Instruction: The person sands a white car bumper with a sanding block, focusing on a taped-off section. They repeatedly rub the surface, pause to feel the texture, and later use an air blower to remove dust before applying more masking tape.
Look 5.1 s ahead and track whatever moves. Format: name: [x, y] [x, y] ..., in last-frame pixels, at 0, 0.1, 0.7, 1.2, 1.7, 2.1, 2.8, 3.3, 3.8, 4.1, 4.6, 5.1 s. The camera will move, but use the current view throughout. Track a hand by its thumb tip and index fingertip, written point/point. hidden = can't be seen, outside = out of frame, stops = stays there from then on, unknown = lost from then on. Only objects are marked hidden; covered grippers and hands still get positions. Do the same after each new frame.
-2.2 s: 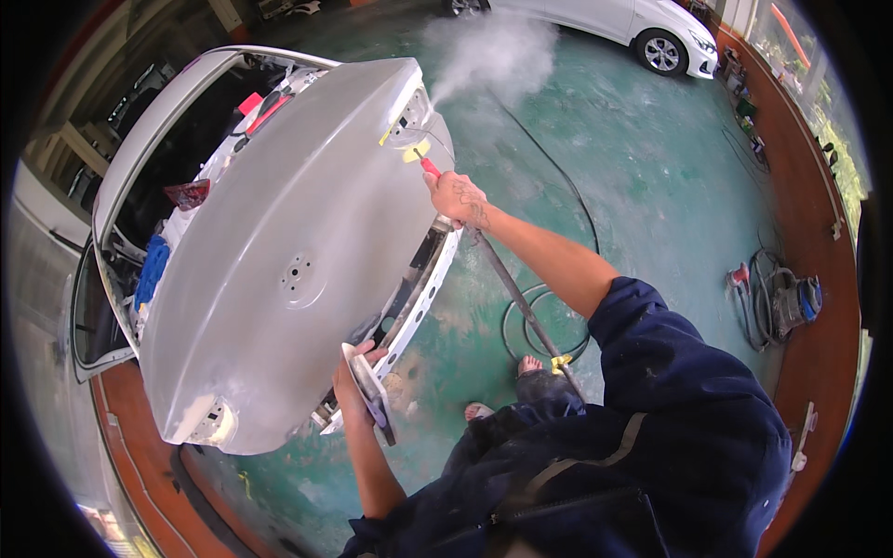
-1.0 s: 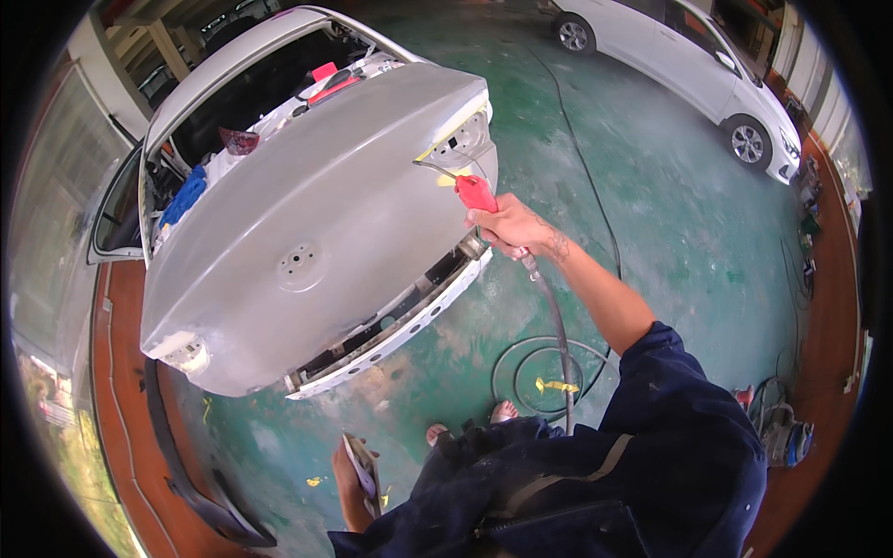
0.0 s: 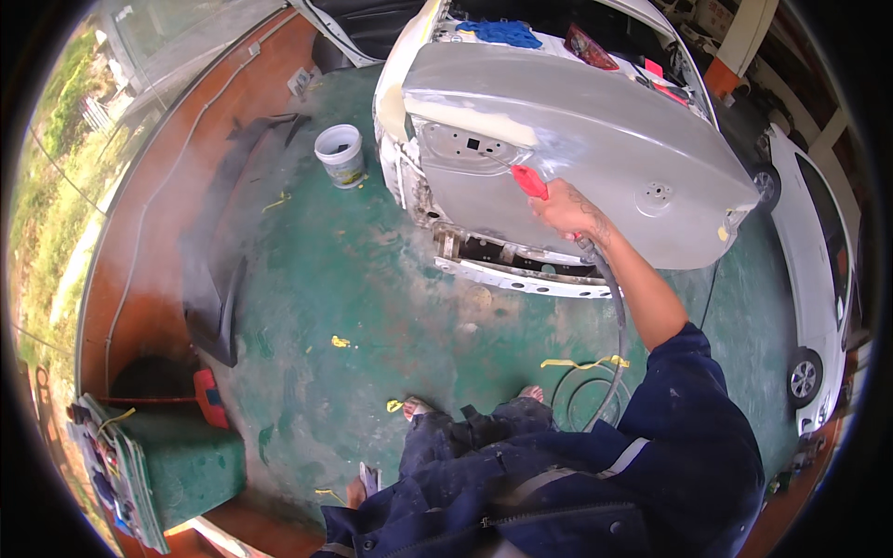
red air blow gun: [529, 181] [524, 170] [543, 199] [565, 226] [542, 236] [468, 245] [212, 275] [167, 266] [219, 191] [267, 136] [447, 45] [495, 55]
long grey air hose: [611, 384] [581, 375] [556, 367] [568, 379] [552, 352] [529, 353] [350, 373] [290, 329] [376, 264] [382, 190] stops
sanding blocks with purple sandpaper: [370, 480] [362, 483] [351, 440] [347, 426] [347, 441] [328, 405] [204, 306] [167, 302] [211, 220] [251, 162] [313, 129] [310, 137]
left hand: [365, 470]/[365, 478] [358, 472]/[359, 480] [353, 425]/[349, 431] [346, 404]/[345, 413] [339, 426]/[342, 436] [316, 368]/[329, 369] [193, 250]/[209, 267] [152, 250]/[166, 263] [201, 173]/[214, 187] [261, 120]/[269, 133] [325, 94]/[334, 113] [320, 111]/[323, 126]
right hand: [531, 200]/[545, 214] [519, 189]/[534, 206] [537, 212]/[546, 230] [560, 239]/[567, 246] [528, 248]/[533, 258] [449, 265]/[455, 249] [224, 314]/[234, 324] [185, 292]/[190, 279] [245, 221]/[249, 226] [340, 247]/[352, 245] [441, 55]/[450, 55] [479, 50]/[479, 50]

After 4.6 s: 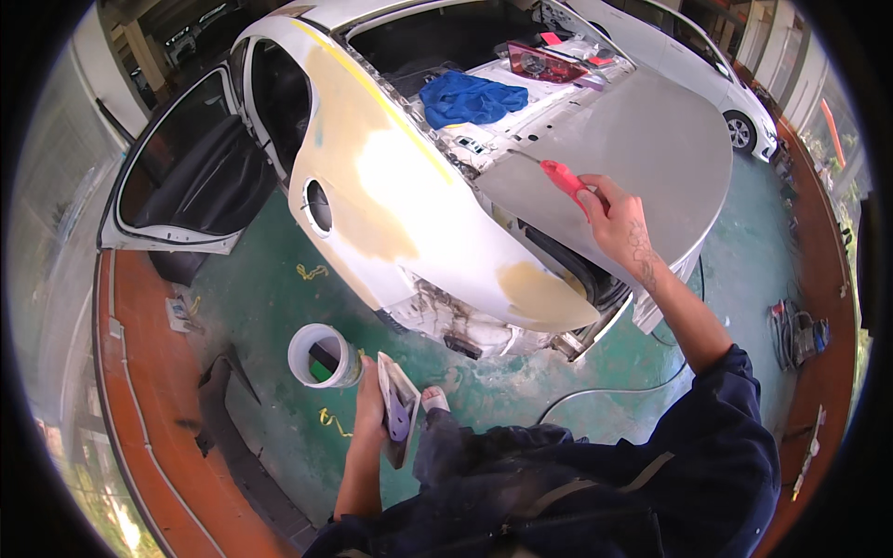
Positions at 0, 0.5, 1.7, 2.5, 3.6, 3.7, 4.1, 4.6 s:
red air blow gun: [564, 179] [596, 155] stops
sanding blocks with purple sandpaper: [398, 407] [341, 399] [314, 367] [395, 206] [646, 154] stops
yellow masking tape roll: hidden [482, 148] [463, 106] [512, 137] [715, 377] [709, 379] [671, 363] [651, 370]
left hand: [360, 360]/[392, 365] [313, 361]/[337, 373] [299, 320]/[322, 337] [393, 132]/[402, 159] [724, 366]/[712, 357] [715, 363]/[707, 356] [682, 343]/[682, 330] [738, 178]/[739, 167]
right hand: [581, 201]/[581, 191] [488, 142]/[482, 141] [481, 88]/[482, 97] [533, 132]/[540, 120] [697, 403]/[710, 399] [689, 404]/[703, 400] [658, 375]/[666, 357] [593, 380]/[622, 340]

